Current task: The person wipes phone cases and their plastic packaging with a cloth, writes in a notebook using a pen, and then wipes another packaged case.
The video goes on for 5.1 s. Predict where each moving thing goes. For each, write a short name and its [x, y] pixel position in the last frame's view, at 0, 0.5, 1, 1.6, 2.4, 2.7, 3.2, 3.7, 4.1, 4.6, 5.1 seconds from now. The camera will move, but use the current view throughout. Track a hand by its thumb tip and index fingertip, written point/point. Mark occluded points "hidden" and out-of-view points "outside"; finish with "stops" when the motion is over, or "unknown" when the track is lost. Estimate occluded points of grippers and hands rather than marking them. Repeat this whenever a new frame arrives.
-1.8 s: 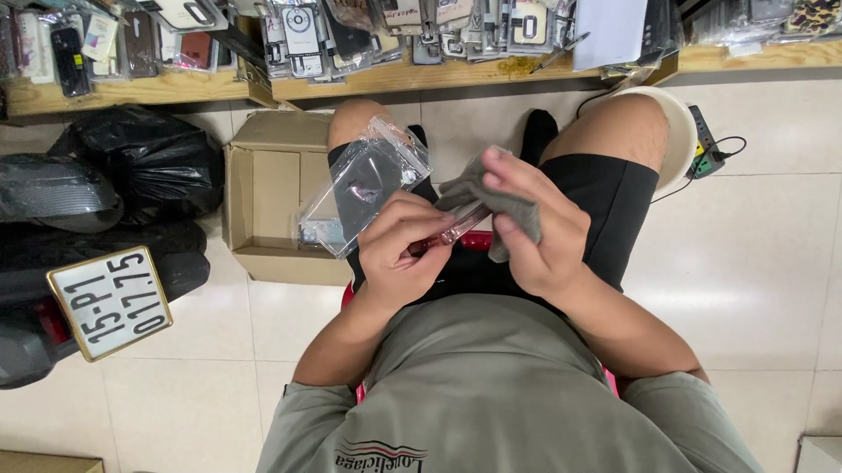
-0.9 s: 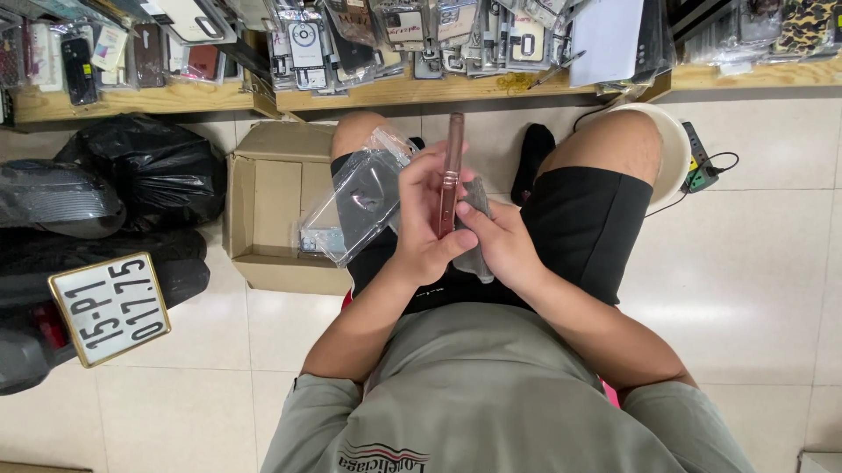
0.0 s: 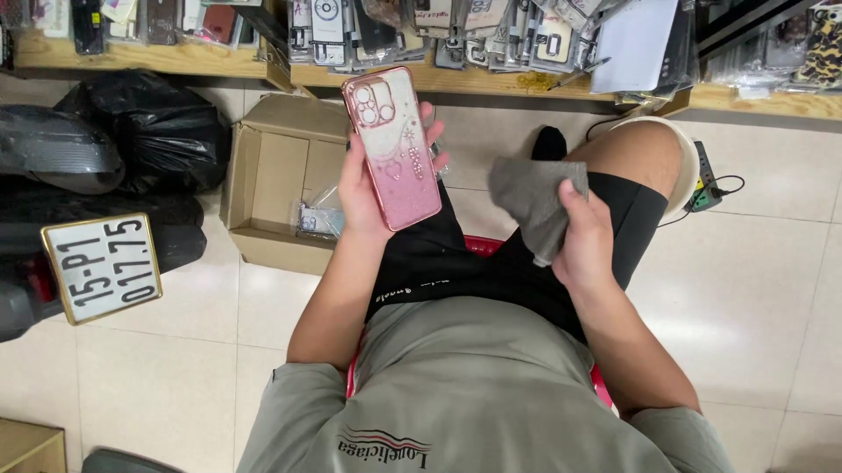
pink glitter phone case: [392, 148] [311, 154] [360, 188] [372, 191] [442, 189] [432, 183] [410, 153] [422, 124] [413, 129] [413, 138] [407, 142]
clear plastic zip bag: [335, 197] [335, 197] [411, 192] [416, 201] [453, 172] [462, 173] [459, 167] [463, 152] [447, 198] [447, 212] [449, 214]
gray cleaning cloth: [537, 201] [504, 233] [557, 253] stops
left hand: [357, 132]/[396, 99] [294, 144]/[292, 128] [354, 169]/[354, 159] [370, 184]/[366, 164] [425, 190]/[429, 181] [424, 186]/[417, 174] [406, 170]/[372, 152] [413, 139]/[369, 116] [407, 137]/[368, 102] [404, 147]/[382, 106] [416, 171]/[409, 131]
right hand: [562, 178]/[544, 184] [471, 177]/[465, 181] [467, 183]/[460, 148] [467, 179]/[460, 161] [526, 163]/[514, 175] [500, 176]/[501, 183] [483, 179]/[486, 179] [493, 192]/[488, 193] [481, 195]/[479, 197] [474, 201]/[472, 202] [481, 202]/[478, 208]

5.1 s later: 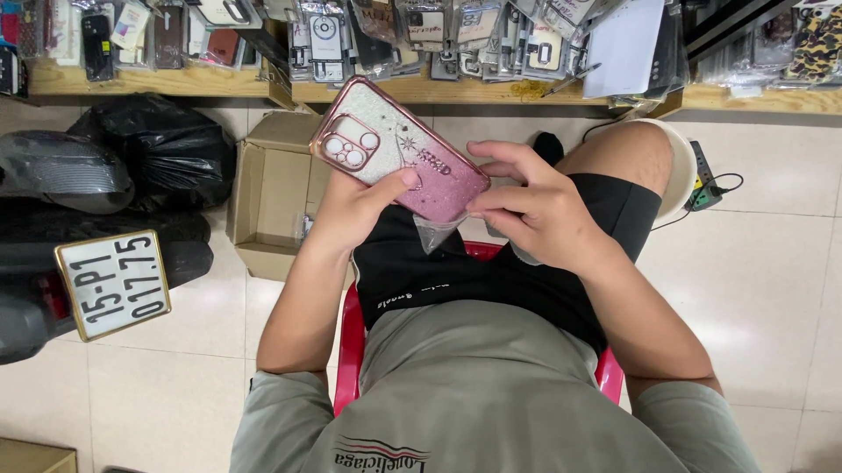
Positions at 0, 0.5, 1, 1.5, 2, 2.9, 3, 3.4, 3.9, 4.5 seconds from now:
pink glitter phone case: [401, 150] [385, 167] [402, 163] [403, 159] [413, 163] [384, 139] [383, 138] [391, 145] [449, 153] [464, 184]
clear plastic zip bag: [437, 213] [443, 195] [457, 201] [460, 217] [461, 221] [461, 210] [461, 211] [456, 212] [459, 225] [462, 207]
left hand: [411, 178]/[403, 140] [403, 186]/[396, 166] [422, 182]/[408, 170] [418, 193]/[417, 154] [423, 188]/[418, 155] [396, 163]/[384, 120] [398, 164]/[388, 118] [408, 173]/[400, 124] [448, 248]/[444, 160] [414, 179]/[423, 183]
right hand: [473, 204]/[470, 209] [482, 188]/[481, 201] [478, 199]/[484, 186] [472, 205]/[473, 184] [468, 213]/[469, 182] [492, 186]/[486, 166] [486, 181]/[481, 176] [483, 181]/[481, 184] [503, 185]/[502, 188] [507, 178]/[509, 182]

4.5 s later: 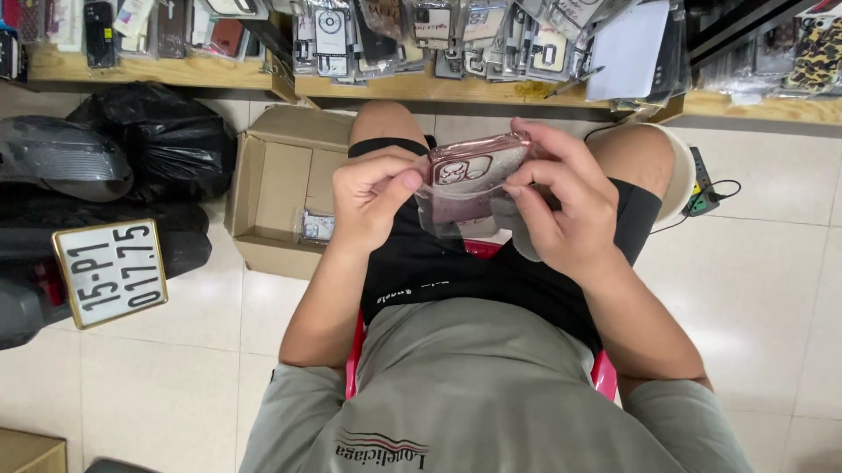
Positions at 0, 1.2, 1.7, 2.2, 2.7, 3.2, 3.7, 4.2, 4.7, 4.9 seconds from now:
pink glitter phone case: [470, 181] [447, 207] [459, 217] [462, 216] [463, 223] [459, 219] [463, 219] [464, 216] hidden hidden
clear plastic zip bag: [467, 204] [452, 202] [462, 208] [466, 210] [470, 214] [468, 215] [476, 214] stops
left hand: [419, 174]/[429, 180] [416, 195]/[432, 188] [465, 204]/[460, 195] [472, 210]/[468, 209] [457, 208]/[455, 206] [474, 216]/[470, 213] [485, 214]/[485, 216] [467, 207]/[466, 211] [482, 213]/[480, 212] [483, 215]/[480, 217]
right hand: [513, 176]/[515, 181] [477, 203]/[479, 194] [496, 198]/[503, 187] [492, 209]/[496, 210] [502, 206]/[508, 209] [502, 200]/[500, 218] [496, 204]/[500, 223] [497, 207]/[498, 218] [493, 205]/[490, 213] [497, 210]/[491, 223]

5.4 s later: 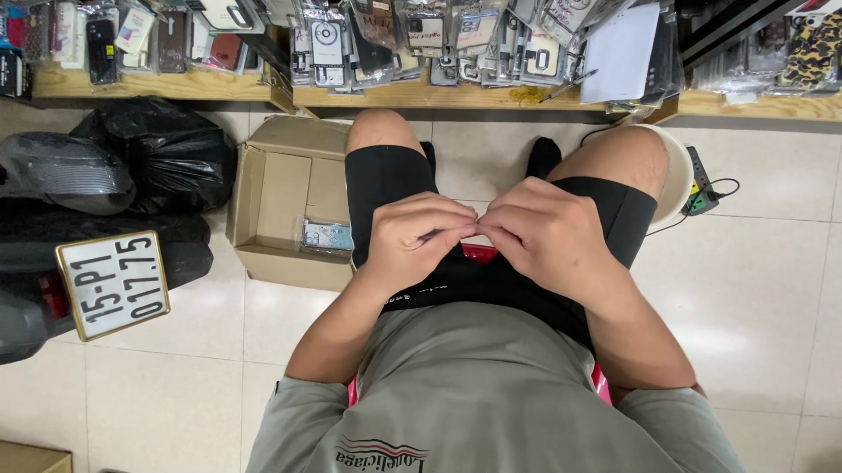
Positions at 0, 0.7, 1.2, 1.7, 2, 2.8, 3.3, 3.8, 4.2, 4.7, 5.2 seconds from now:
pink glitter phone case: hidden [437, 250] [427, 240] [443, 272] [432, 262] [438, 248] [446, 241] [454, 235] [459, 231] [462, 233] [465, 235]
clear plastic zip bag: [471, 226] [445, 233] [432, 223] [452, 260] [439, 253] [441, 234] [448, 232] [455, 230] [458, 215] stops
gray cleaning cloth: [514, 254] [514, 254] [514, 254] [512, 213] [502, 215] [575, 189] [469, 209] [491, 187] [538, 176] [476, 186] [550, 169]
left hand: [473, 222]/[474, 229] [442, 205]/[439, 212] [411, 175]/[419, 189] [501, 222]/[498, 185] [472, 207]/[469, 197] [455, 216]/[453, 186] [472, 236]/[479, 211] [472, 240]/[483, 200] [458, 216]/[455, 158] [472, 236]/[473, 221] [462, 220]/[448, 165]
right hand: [494, 216]/[494, 236] [482, 222]/[489, 230] [484, 203]/[485, 203] [514, 157]/[506, 154] [488, 231]/[486, 212] [571, 221]/[576, 220] [457, 261]/[443, 209] [482, 233]/[468, 187] [553, 195]/[546, 164] [466, 232]/[462, 178] [578, 175]/[550, 144]

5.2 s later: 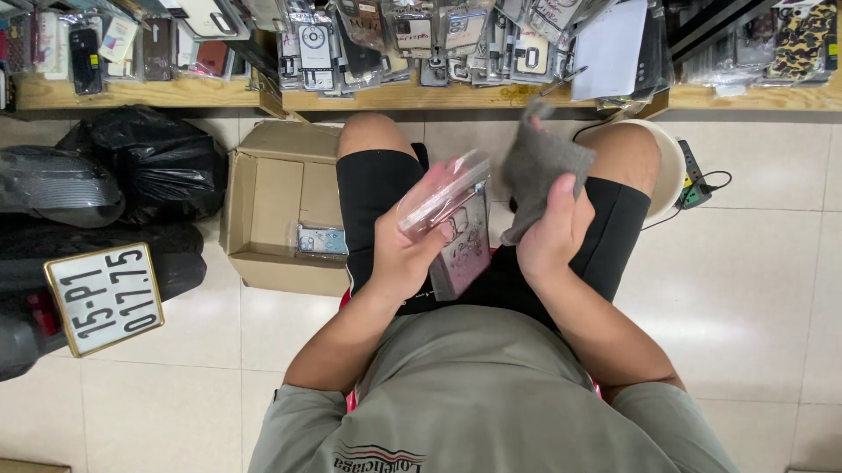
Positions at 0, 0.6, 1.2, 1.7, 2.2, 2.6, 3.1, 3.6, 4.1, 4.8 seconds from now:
pink glitter phone case: [458, 239] [462, 268] [474, 275] [469, 276] [454, 244] [444, 208] [435, 170] [474, 232] [421, 154] [470, 237]
clear plastic zip bag: [454, 223] [455, 255] [470, 254] [467, 267] [445, 223] [445, 188] [431, 148] [476, 223] [415, 134] [471, 228]
gray cleaning cloth: [541, 171] [464, 196] [522, 176] [482, 198] [508, 227] [487, 201] [445, 219] [488, 126] [437, 229] [473, 153]
left hand: [454, 224]/[439, 168] [454, 259]/[456, 201] [458, 260]/[468, 171] [458, 251]/[457, 179] [439, 217]/[415, 130] [466, 214]/[431, 143] [399, 185]/[441, 166] [476, 258]/[474, 183] [389, 183]/[409, 157] [485, 261]/[459, 172]
right hand: [570, 175]/[540, 144] [454, 253]/[437, 207] [543, 168]/[516, 162] [451, 271]/[425, 222] [514, 203]/[489, 212] [508, 194]/[494, 219] [430, 286]/[400, 232] [499, 138]/[497, 99] [416, 298]/[397, 244] [482, 161]/[464, 117]

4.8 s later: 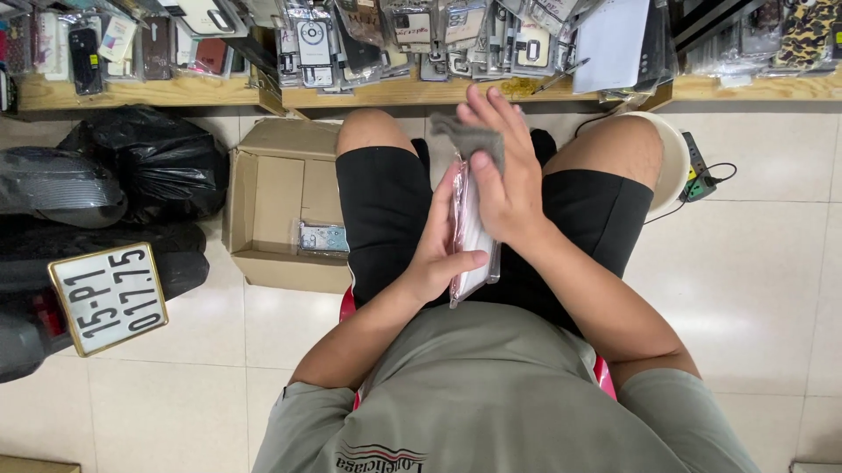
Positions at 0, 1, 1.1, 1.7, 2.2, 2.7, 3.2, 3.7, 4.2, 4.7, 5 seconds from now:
pink glitter phone case: [470, 230] [428, 203] [432, 200] [435, 230] [447, 198] [448, 224] [448, 200] [415, 167] [388, 140] [366, 141] [366, 142]
clear plastic zip bag: [470, 221] [421, 179] [426, 179] [437, 223] [454, 178] [447, 215] [457, 183] [432, 152] [373, 118] [345, 127] [341, 131]
gray cleaning cloth: [471, 145] [458, 155] [461, 147] [449, 158] [517, 153] [485, 159] [516, 154] [466, 158] [449, 218] [472, 222] [444, 234]
left hand: [484, 253]/[457, 165] [428, 207]/[426, 159] [432, 208]/[430, 159] [437, 220]/[413, 148] [442, 219]/[427, 156] [457, 240]/[444, 168] [450, 223]/[443, 172] [426, 228]/[436, 162] [369, 157]/[361, 119] [395, 177]/[376, 127] [412, 184]/[396, 155]
right hand: [479, 152]/[462, 108] [448, 194]/[448, 140] [457, 180]/[455, 130] [422, 231]/[406, 165] [516, 186]/[502, 126] [480, 187]/[473, 134] [535, 161]/[515, 139] [425, 234]/[425, 167] [436, 282]/[406, 239] [485, 230]/[458, 203] [435, 284]/[424, 239]

